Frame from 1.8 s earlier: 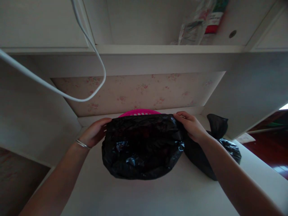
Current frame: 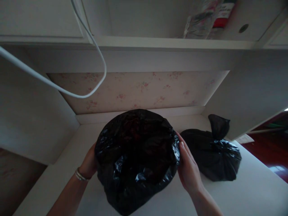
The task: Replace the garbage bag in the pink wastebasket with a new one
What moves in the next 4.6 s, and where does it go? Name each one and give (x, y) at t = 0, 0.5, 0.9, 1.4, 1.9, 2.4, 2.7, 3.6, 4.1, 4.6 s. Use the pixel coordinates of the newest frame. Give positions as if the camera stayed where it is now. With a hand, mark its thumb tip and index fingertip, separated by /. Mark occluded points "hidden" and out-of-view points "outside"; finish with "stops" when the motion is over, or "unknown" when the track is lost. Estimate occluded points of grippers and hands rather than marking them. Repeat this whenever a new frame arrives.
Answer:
black bin liner: (137, 157) (138, 166) (137, 168) (149, 179) (148, 176) (144, 180) (142, 180) (145, 183) (148, 182) (143, 168)
pink wastebasket: (138, 155) (138, 164) (138, 167) (147, 179) (148, 177) (144, 179) (143, 178) (146, 180) (148, 178) (144, 169)
left hand: (107, 143)/(110, 143) (98, 137)/(103, 133) (108, 126)/(117, 123) (112, 126)/(113, 126) (124, 135)/(129, 128) (137, 125)/(137, 117) (130, 127)/(132, 125) (125, 128)/(124, 135) (137, 127)/(139, 122) (119, 125)/(114, 129)
right hand: (181, 142)/(175, 133) (170, 139)/(166, 133) (178, 151)/(177, 135) (166, 122)/(163, 116) (154, 124)/(152, 119) (151, 125)/(150, 126) (159, 123)/(157, 116) (164, 128)/(166, 137) (159, 128)/(154, 123) (162, 124)/(160, 118)

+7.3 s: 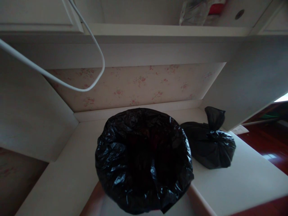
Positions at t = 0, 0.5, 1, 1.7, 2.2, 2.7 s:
black bin liner: hidden hidden (143, 160) (143, 160) (144, 159) (140, 150)

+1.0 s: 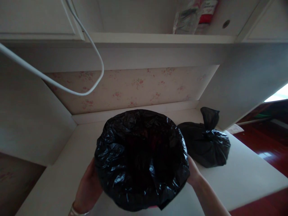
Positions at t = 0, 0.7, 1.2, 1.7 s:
black bin liner: (142, 160) (142, 159) (142, 158) (139, 150)
left hand: (101, 158)/(105, 149) (110, 194)/(110, 177) (98, 190)/(94, 182) (85, 186)/(81, 179)
right hand: (177, 150)/(174, 156) (187, 154)/(177, 153) (198, 161)/(186, 144) (203, 150)/(187, 135)

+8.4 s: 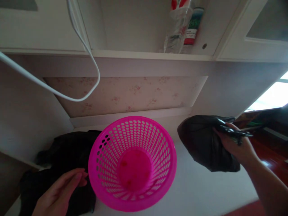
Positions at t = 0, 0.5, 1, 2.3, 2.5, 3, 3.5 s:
black garbage bag with contents: hidden hidden (144, 131) (135, 168) (135, 169) (137, 165) (135, 168)

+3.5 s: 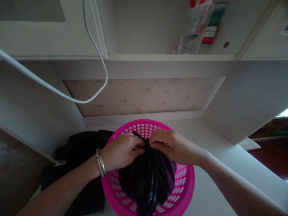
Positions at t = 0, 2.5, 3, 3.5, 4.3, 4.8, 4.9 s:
black garbage bag with contents: (147, 174) hidden (143, 181) (144, 181) (146, 182) (139, 189) (142, 187)

